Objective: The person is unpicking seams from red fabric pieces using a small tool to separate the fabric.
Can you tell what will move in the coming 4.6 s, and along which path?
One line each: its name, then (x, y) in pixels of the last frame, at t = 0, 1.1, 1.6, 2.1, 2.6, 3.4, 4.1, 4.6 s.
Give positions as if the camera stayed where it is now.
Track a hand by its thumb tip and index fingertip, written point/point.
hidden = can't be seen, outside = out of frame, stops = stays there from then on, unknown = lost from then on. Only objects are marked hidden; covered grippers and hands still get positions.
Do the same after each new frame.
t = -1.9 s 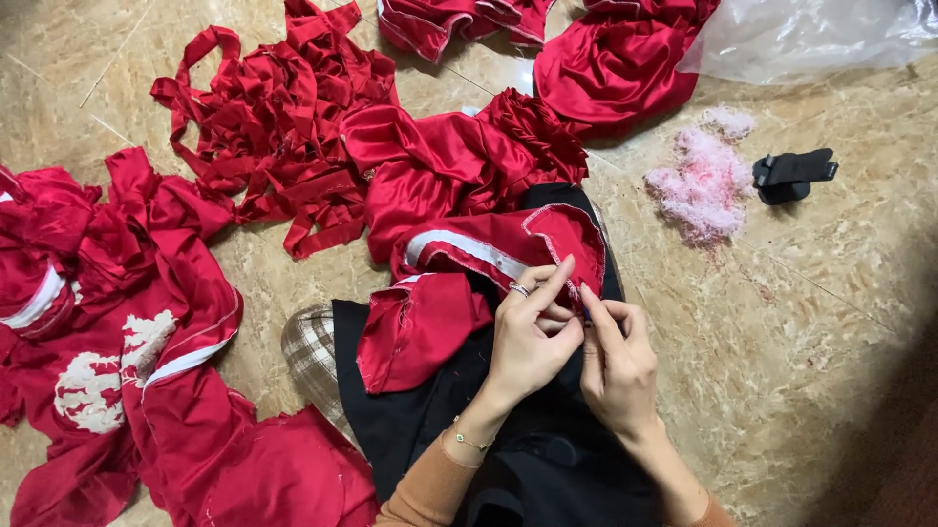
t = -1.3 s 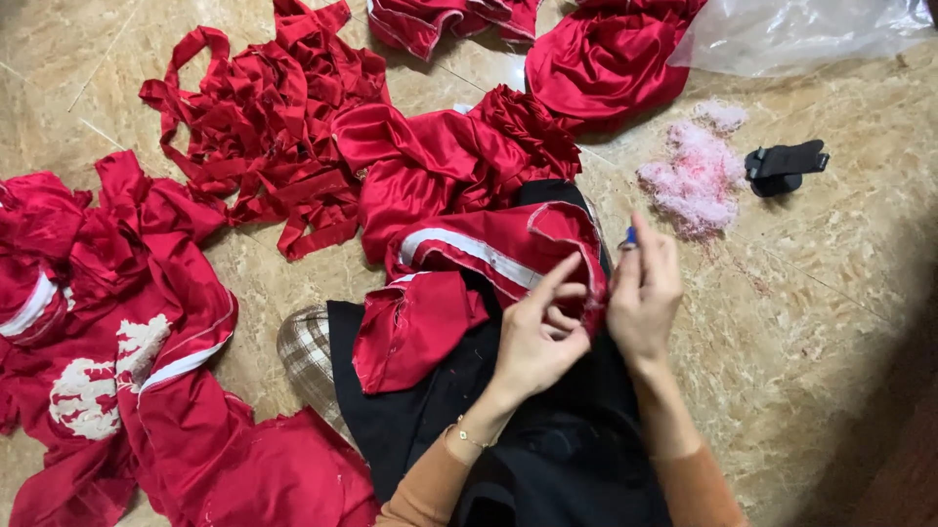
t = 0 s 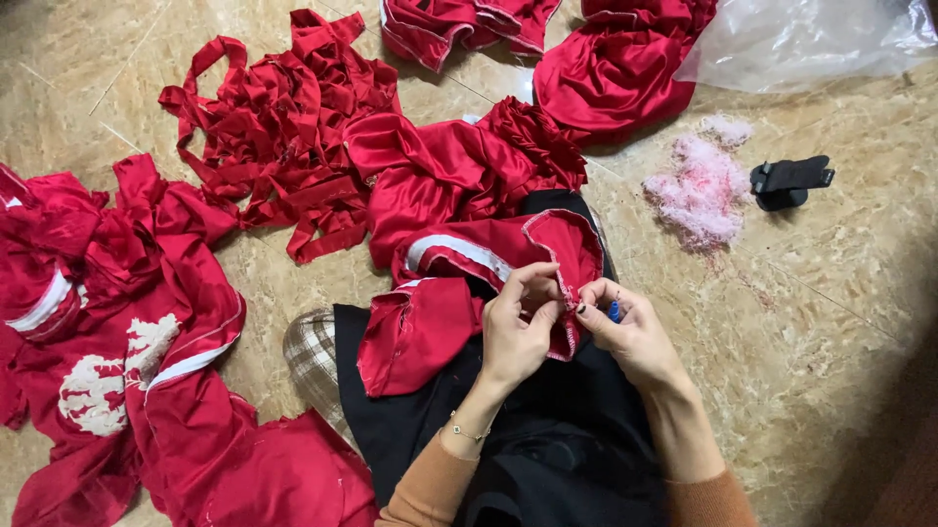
blue-handled seam ripper: (614, 310) (579, 313) (582, 313) (587, 311) (621, 289) (629, 287) (618, 281) (627, 281)
left hand: (562, 302)/(559, 266) (554, 303)/(557, 286) (559, 307)/(561, 289) (570, 311)/(572, 295) (570, 301)/(567, 286) (589, 291)/(582, 281) (564, 280)/(559, 277) (570, 287)/(563, 279)
right hand: (572, 304)/(578, 307) (589, 338)/(575, 294) (592, 334)/(579, 293) (595, 330)/(589, 291) (616, 301)/(611, 272) (606, 283)/(609, 280) (574, 281)/(580, 280) (588, 284)/(592, 292)

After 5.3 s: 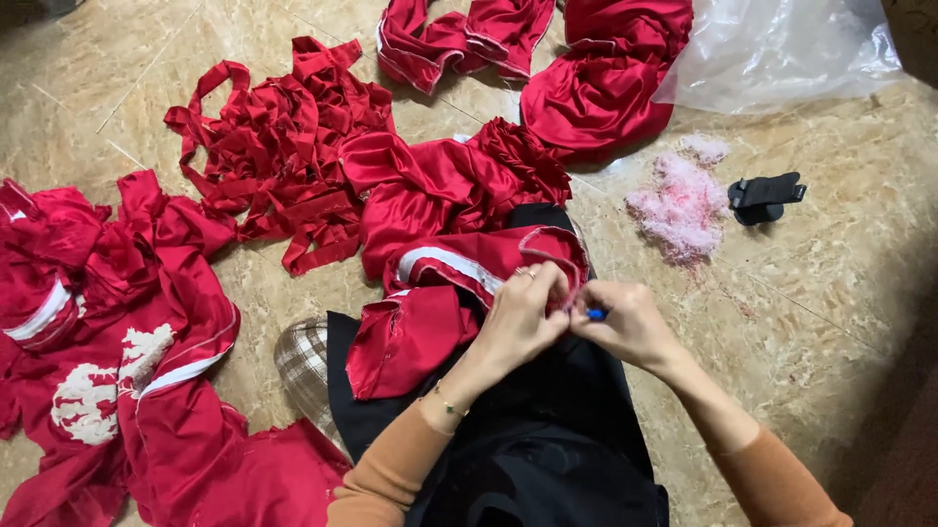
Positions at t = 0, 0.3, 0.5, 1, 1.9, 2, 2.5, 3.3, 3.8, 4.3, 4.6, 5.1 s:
blue-handled seam ripper: (595, 313) (592, 286) (581, 280) (590, 231) (565, 329) (581, 322) (669, 282) (713, 298) (702, 301) (693, 304) (687, 305) (610, 271)
red satin garment with white stripe: (444, 300) (436, 299) (438, 298) (436, 295) (440, 292) (436, 291) (436, 289) (444, 285) (454, 280) (438, 289) (453, 295) (436, 296)
small rounded red fabric piece: (560, 263) (552, 266) (551, 259) (550, 256) (559, 278) (548, 291) (576, 292) (630, 289) (595, 289) (591, 337) (621, 300) (588, 302)
left hand: (560, 315)/(563, 296) (551, 289)/(547, 280) (562, 297)/(555, 291) (553, 300)/(555, 306) (528, 292)/(534, 298) (494, 289)/(505, 288) (490, 308)/(504, 306) (456, 293)/(463, 281) (471, 320)/(458, 292) (554, 294)/(561, 295) (461, 272)/(465, 273) (555, 305)/(540, 273)
right hand: (570, 320)/(579, 315) (576, 283)/(588, 281) (569, 290)/(573, 284) (574, 235)/(580, 238) (538, 325)/(544, 332) (585, 302)/(570, 297) (608, 277)/(623, 242) (691, 286)/(678, 301) (601, 294)/(602, 267) (528, 349)/(543, 358) (652, 300)/(660, 313) (588, 297)/(586, 285)

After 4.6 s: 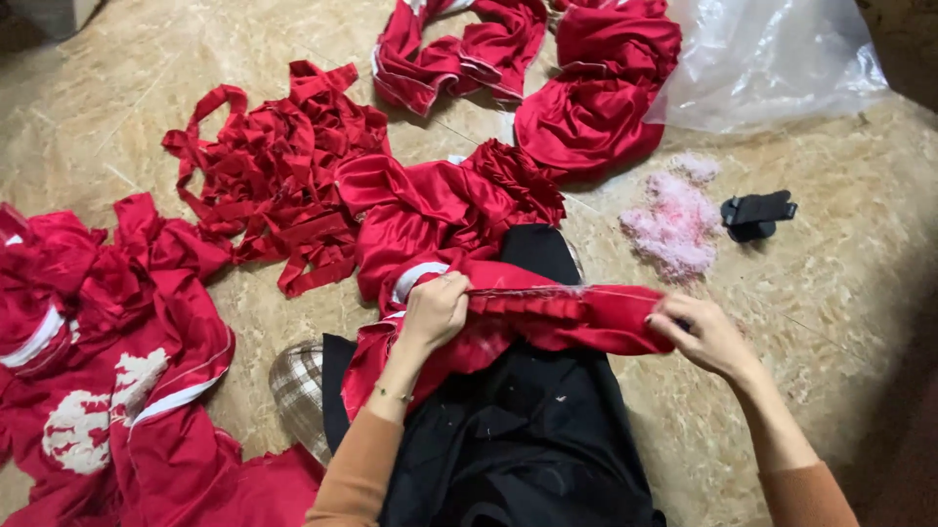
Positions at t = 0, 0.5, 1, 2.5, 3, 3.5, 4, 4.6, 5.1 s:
blue-handled seam ripper: (689, 325) (611, 291) hidden hidden hidden hidden hidden (707, 369) (764, 366)
small rounded red fabric piece: (623, 319) (589, 322) (590, 379) (568, 356) (678, 351) (631, 339) (569, 349) stops
tuft of pale pink thread: hidden hidden hidden hidden hidden hidden (567, 393) (610, 391) (617, 380)
left hand: (462, 292)/(466, 293) (557, 325)/(541, 293) (530, 306)/(523, 310) (513, 317)/(525, 322) (438, 283)/(442, 266) (582, 355)/(591, 390) (543, 358)/(534, 313) (547, 351)/(527, 302) (534, 354)/(542, 335)
right hand: (654, 320)/(662, 332) (589, 316)/(587, 304) (597, 345)/(587, 348) (600, 340)/(602, 354) (680, 350)/(674, 365) (668, 355)/(671, 343) (579, 386)/(608, 393) (665, 354)/(666, 360) (734, 331)/(728, 346)

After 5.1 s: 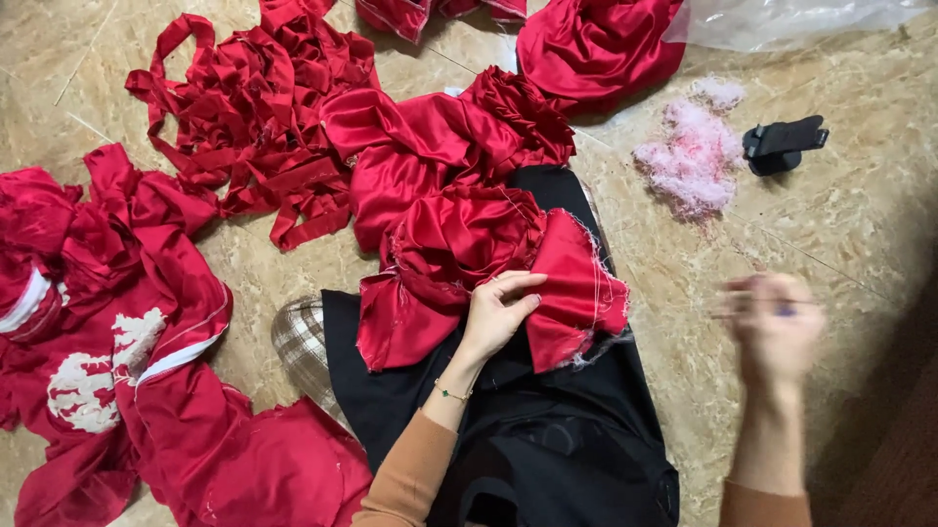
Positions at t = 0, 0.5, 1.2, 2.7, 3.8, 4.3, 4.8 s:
blue-handled seam ripper: (784, 309) (739, 284) (749, 256) (519, 319) (580, 293) (797, 119) (730, 161)
small rounded red fabric piece: (575, 290) (557, 295) (532, 294) (453, 250) (528, 242) (527, 260) (525, 259)
tuft of pale pink thread: (623, 325) (628, 314) (639, 282) (539, 278) (593, 267) (737, 148) (736, 156)
left hand: (535, 301)/(543, 280) (516, 309)/(524, 283) (491, 314)/(505, 274) (454, 259)/(427, 201) (540, 285)/(495, 217) (534, 303)/(496, 241) (523, 287)/(504, 243)
right hand: (754, 271)/(746, 287) (704, 264)/(702, 270) (719, 241)/(718, 247) (477, 335)/(479, 305) (552, 287)/(553, 283) (751, 107)/(750, 108) (739, 139)/(764, 122)

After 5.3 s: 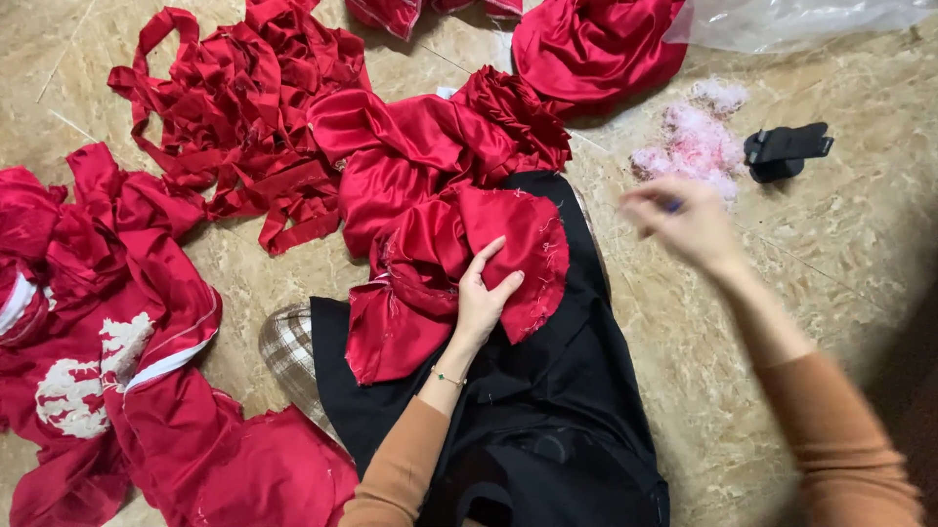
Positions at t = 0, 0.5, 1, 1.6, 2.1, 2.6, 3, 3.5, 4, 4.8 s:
blue-handled seam ripper: (673, 206) (614, 258) (707, 286) (657, 291) (633, 296) (613, 302) (639, 312) (667, 311) (651, 300) (608, 258)
small rounded red fabric piece: (522, 256) (530, 264) (570, 284) (568, 281) (564, 280) (560, 277) stops
left hand: (523, 273)/(501, 235) (544, 288)/(528, 242) (571, 318)/(559, 255) (568, 323)/(549, 253) (572, 323)/(545, 249) (573, 324)/(542, 251) stops
right hand: (629, 209)/(623, 197) (574, 259)/(578, 256) (673, 268)/(676, 273) (638, 278)/(637, 280) (614, 285)/(617, 286) (594, 290)/(598, 289) (603, 299)/(610, 295) (635, 293)/(640, 293) (629, 286)/(634, 289) (586, 254)/(591, 252)

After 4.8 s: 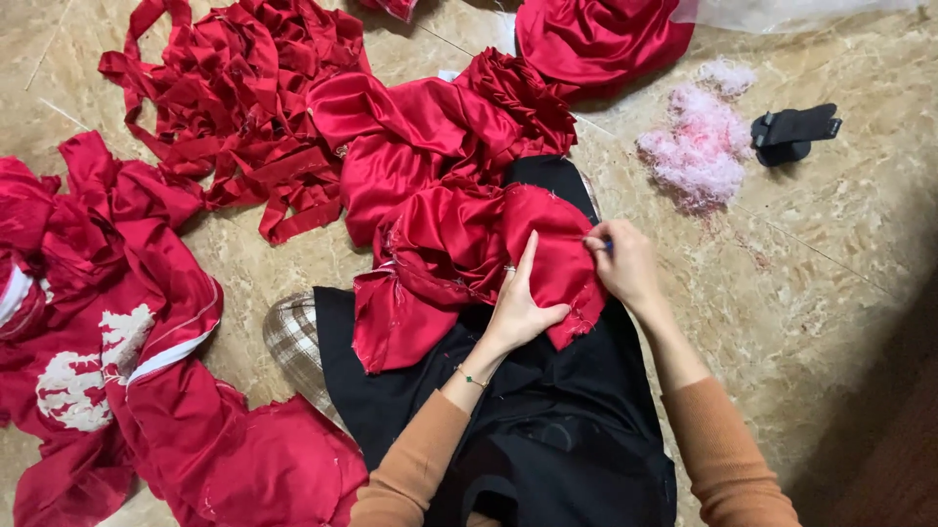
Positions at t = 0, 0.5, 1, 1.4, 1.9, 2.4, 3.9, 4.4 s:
blue-handled seam ripper: (608, 244) (636, 300) (623, 304) hidden hidden hidden (641, 252) (647, 267)
left hand: (570, 313)/(535, 235) (568, 315)/(540, 239) (555, 319)/(555, 268) (556, 316)/(554, 272) (556, 315)/(554, 274) (557, 315)/(554, 275) (569, 254)/(556, 257) (528, 250)/(530, 246)
right hand: (586, 241)/(591, 239) (599, 295)/(604, 289) (604, 298)/(604, 296) (573, 322)/(578, 318) (575, 309)/(580, 307) (588, 328)/(597, 320) (612, 241)/(609, 246) (616, 247)/(611, 245)

